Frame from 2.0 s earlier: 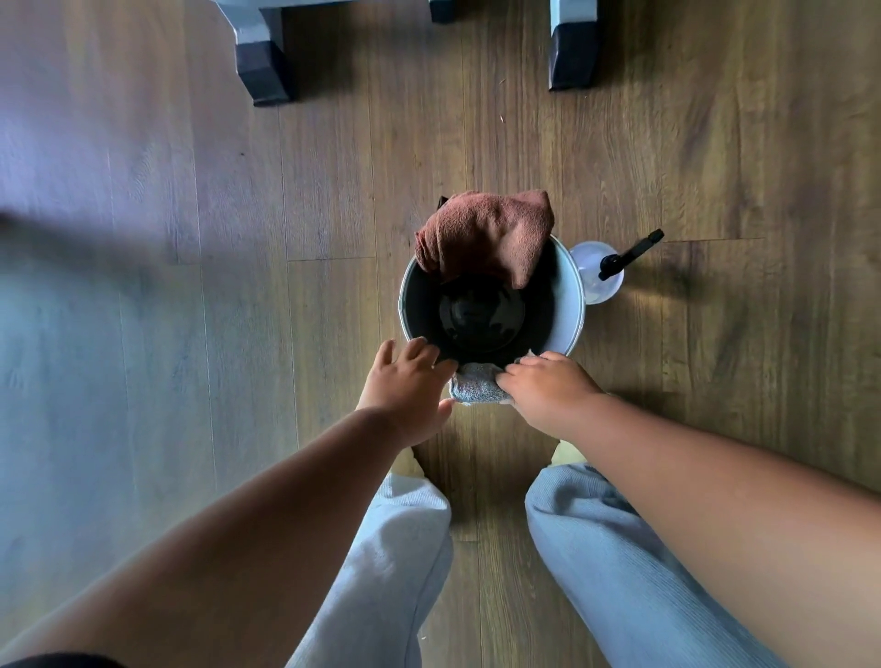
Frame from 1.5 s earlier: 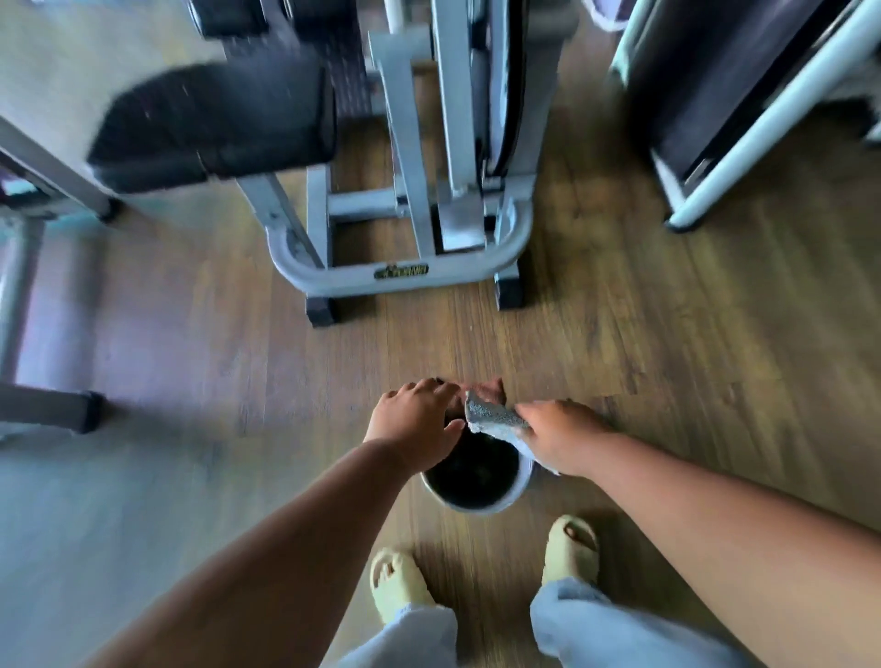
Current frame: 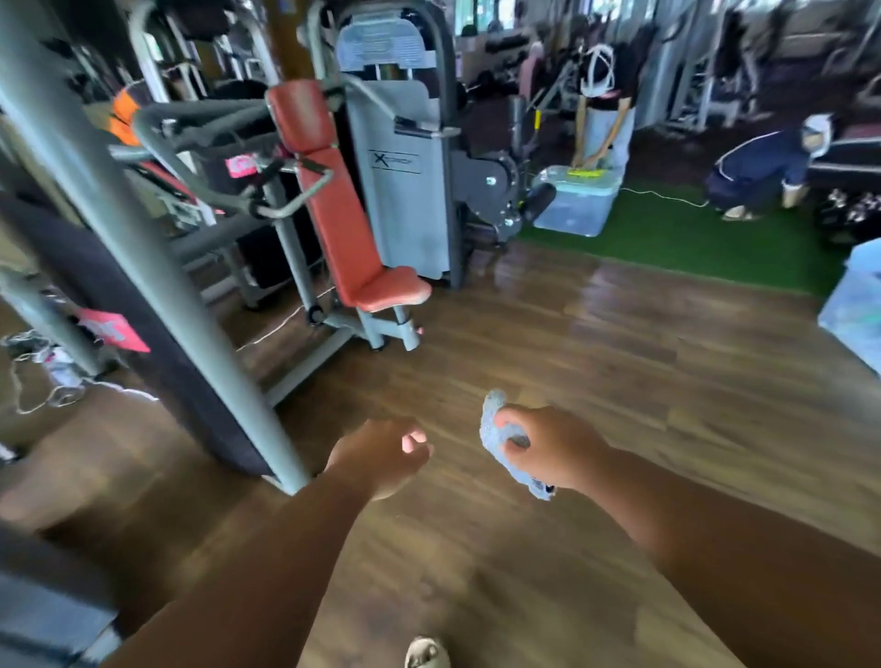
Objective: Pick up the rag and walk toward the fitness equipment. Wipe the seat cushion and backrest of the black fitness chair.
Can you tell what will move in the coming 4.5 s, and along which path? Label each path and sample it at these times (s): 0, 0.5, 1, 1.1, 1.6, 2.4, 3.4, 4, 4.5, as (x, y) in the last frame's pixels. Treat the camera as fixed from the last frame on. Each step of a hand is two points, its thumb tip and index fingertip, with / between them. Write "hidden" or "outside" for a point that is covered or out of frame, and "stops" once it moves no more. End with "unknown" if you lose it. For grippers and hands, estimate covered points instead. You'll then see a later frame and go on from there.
gray cleaning rag: (507, 443) (590, 282) (646, 202) (643, 192) (665, 147) (678, 113) (612, 100) (557, 108) (530, 116)
left hand: (433, 436)/(430, 435) (526, 275)/(524, 280) (592, 206)/(587, 212) (594, 201)/(589, 207) (620, 151)/(617, 156) (643, 125)/(638, 130) (589, 111)/(585, 115) (545, 115)/(542, 119) (523, 118)/(523, 121)
right hand: (514, 432)/(497, 417) (593, 286)/(588, 277) (644, 206)/(639, 201) (641, 198)/(637, 194) (666, 152)/(664, 149) (675, 118)/(670, 117) (610, 102)/(605, 104) (555, 108)/(548, 107) (527, 114)/(522, 116)

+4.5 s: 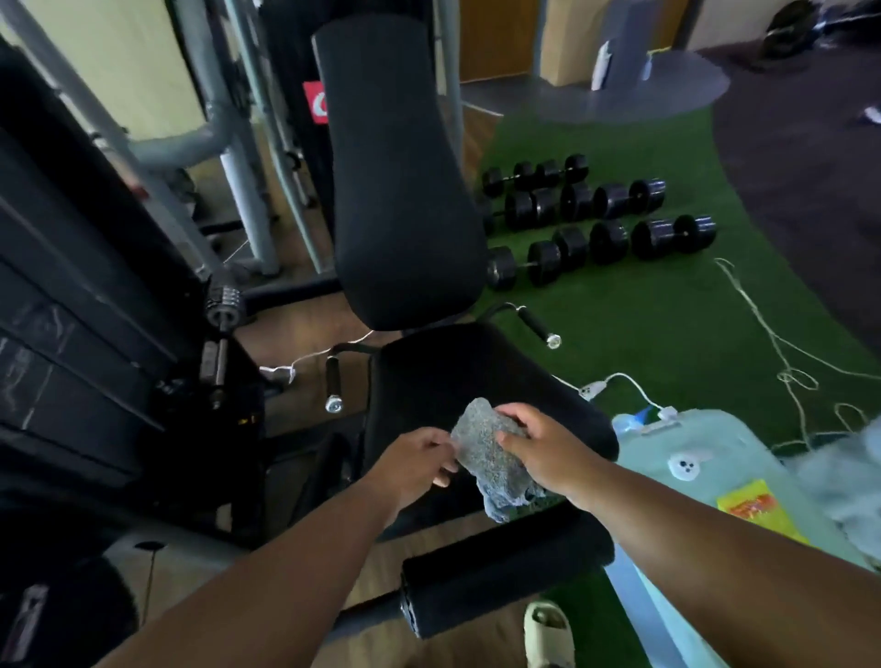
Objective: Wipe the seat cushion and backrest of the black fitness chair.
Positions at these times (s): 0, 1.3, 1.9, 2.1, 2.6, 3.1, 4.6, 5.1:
gray cleaning rag: (491, 457) (545, 397) (540, 379) (549, 365) (545, 411) (530, 425) (520, 423) (499, 411)
left hand: (454, 447)/(457, 454) (519, 374)/(512, 374) (469, 390)/(472, 395) (511, 367)/(515, 367) (479, 434)/(485, 437) (419, 448)/(402, 434) stops
right hand: (495, 433)/(489, 412) (550, 359)/(545, 354) (573, 329)/(574, 337) (576, 339)/(574, 346) (553, 436)/(545, 425) (506, 428)/(492, 410) (502, 434)/(484, 416) (482, 416)/(475, 393)

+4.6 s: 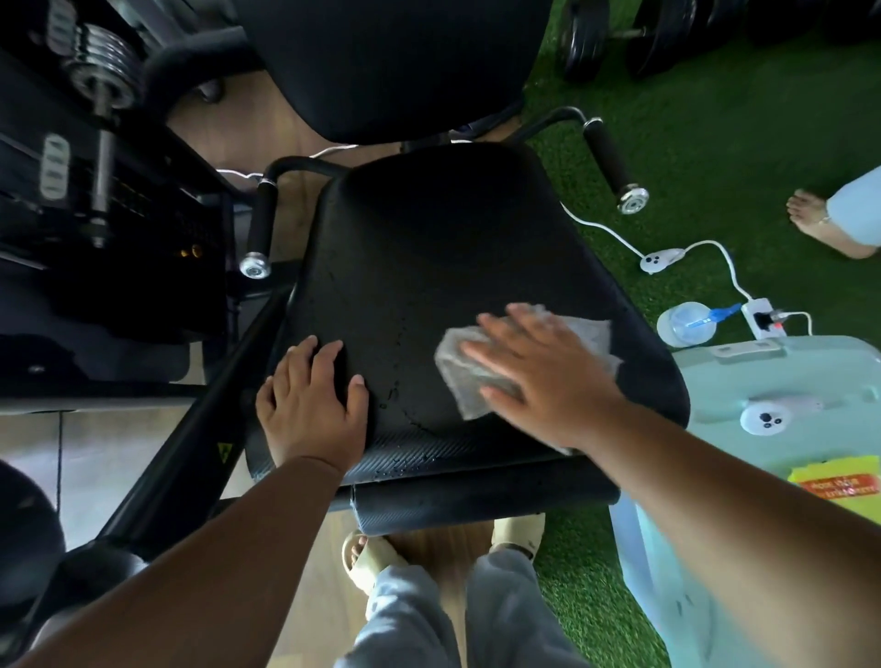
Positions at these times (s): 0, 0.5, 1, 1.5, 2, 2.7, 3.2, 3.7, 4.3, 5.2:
gray cleaning rag: (523, 365) (495, 336) (493, 284) (521, 209) (527, 245) (489, 196) (491, 230) (460, 234) (491, 200) (428, 187)
left hand: (354, 381)/(334, 348) (358, 377)/(337, 346) (369, 275)/(332, 248) (369, 278)/(334, 248) (368, 280)/(335, 249) (369, 277)/(336, 249) (370, 274)/(335, 238) stops
right hand: (486, 383)/(467, 338) (460, 342)/(461, 292) (453, 291)/(457, 244) (512, 204)/(519, 169) (496, 243)/(499, 202) (473, 191)/(475, 158) (457, 233)/(450, 194) (434, 233)/(421, 199) (467, 201)/(460, 170) (395, 188)/(396, 158)

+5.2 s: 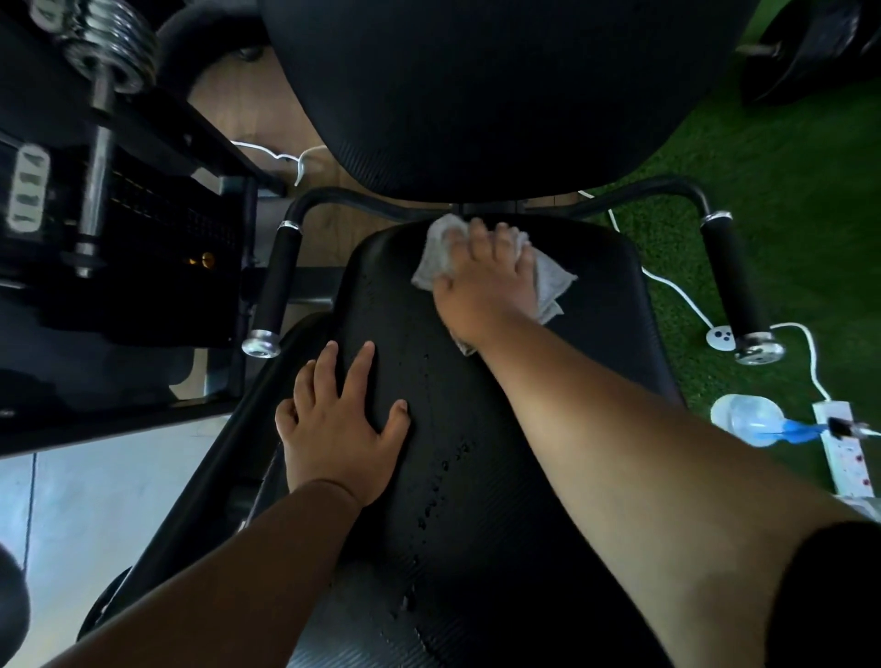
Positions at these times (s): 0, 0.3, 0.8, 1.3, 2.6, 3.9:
gray cleaning rag: (489, 273) (558, 287) (473, 357) (473, 357) (364, 322) (479, 379)
left hand: (400, 400)/(365, 342) (400, 400)/(364, 344) (400, 403)/(365, 345) (433, 390)/(414, 330) (384, 330)/(336, 287) (524, 432)/(510, 355)
right hand: (447, 275)/(454, 229) (530, 289)/(519, 244) (542, 307)/(526, 270) (566, 321)/(576, 282) (563, 318)/(575, 274) (561, 317)/(573, 274)

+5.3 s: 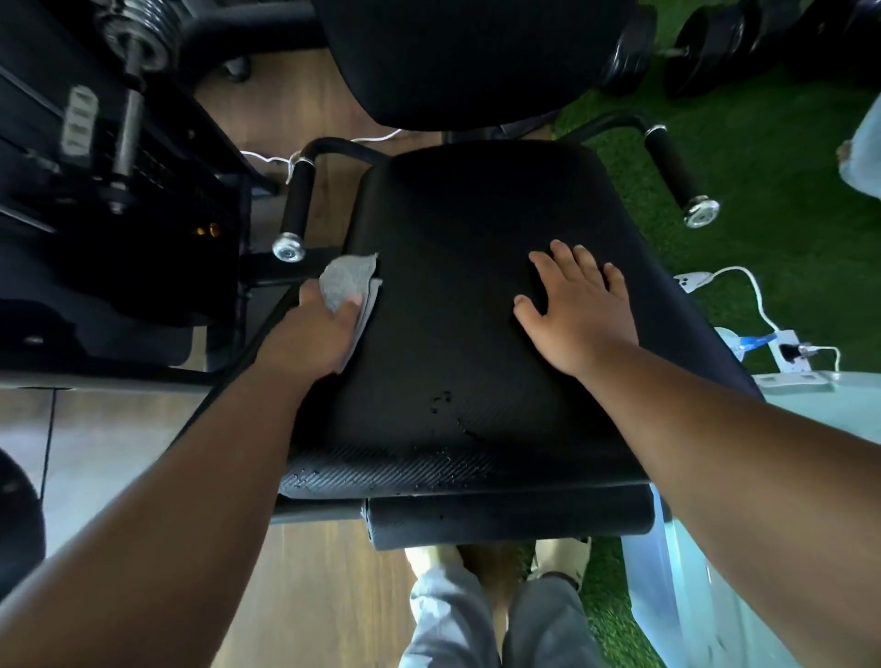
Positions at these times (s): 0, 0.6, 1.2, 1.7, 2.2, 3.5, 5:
gray cleaning rag: (344, 303) (315, 380) (452, 362) (427, 355) (398, 380) (361, 393) (549, 444)
left hand: (355, 288)/(324, 285) (326, 380)/(296, 344) (498, 395)/(480, 328) (483, 369)/(440, 314) (468, 387)/(423, 334) (226, 388)/(263, 364) (362, 414)/(339, 375)
right hand: (522, 293)/(538, 248) (522, 292)/(538, 249) (523, 294)/(538, 250) (523, 294)/(538, 250) (522, 294)/(538, 250) (313, 419)/(293, 374) (538, 454)/(537, 396)

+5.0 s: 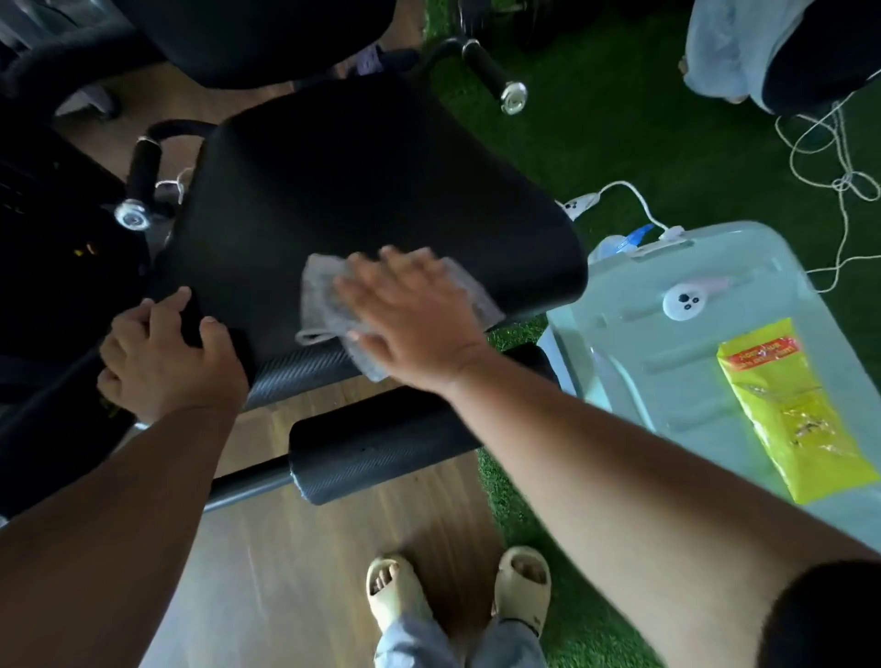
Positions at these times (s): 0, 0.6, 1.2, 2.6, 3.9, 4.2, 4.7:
gray cleaning rag: (390, 306) (524, 235) (435, 292) (398, 336) (292, 360) (204, 393) (351, 317)
left hand: (205, 323)/(180, 298) (207, 326)/(180, 297) (202, 325)/(178, 294) (183, 347)/(197, 328) (334, 354)/(293, 315) (191, 384)/(157, 355) (418, 317)/(399, 287)
right hand: (382, 317)/(376, 271) (528, 202)/(535, 174) (411, 285)/(419, 243) (395, 342)/(392, 298) (379, 302)/(369, 280) (378, 301)/(371, 280) (408, 308)/(372, 283)

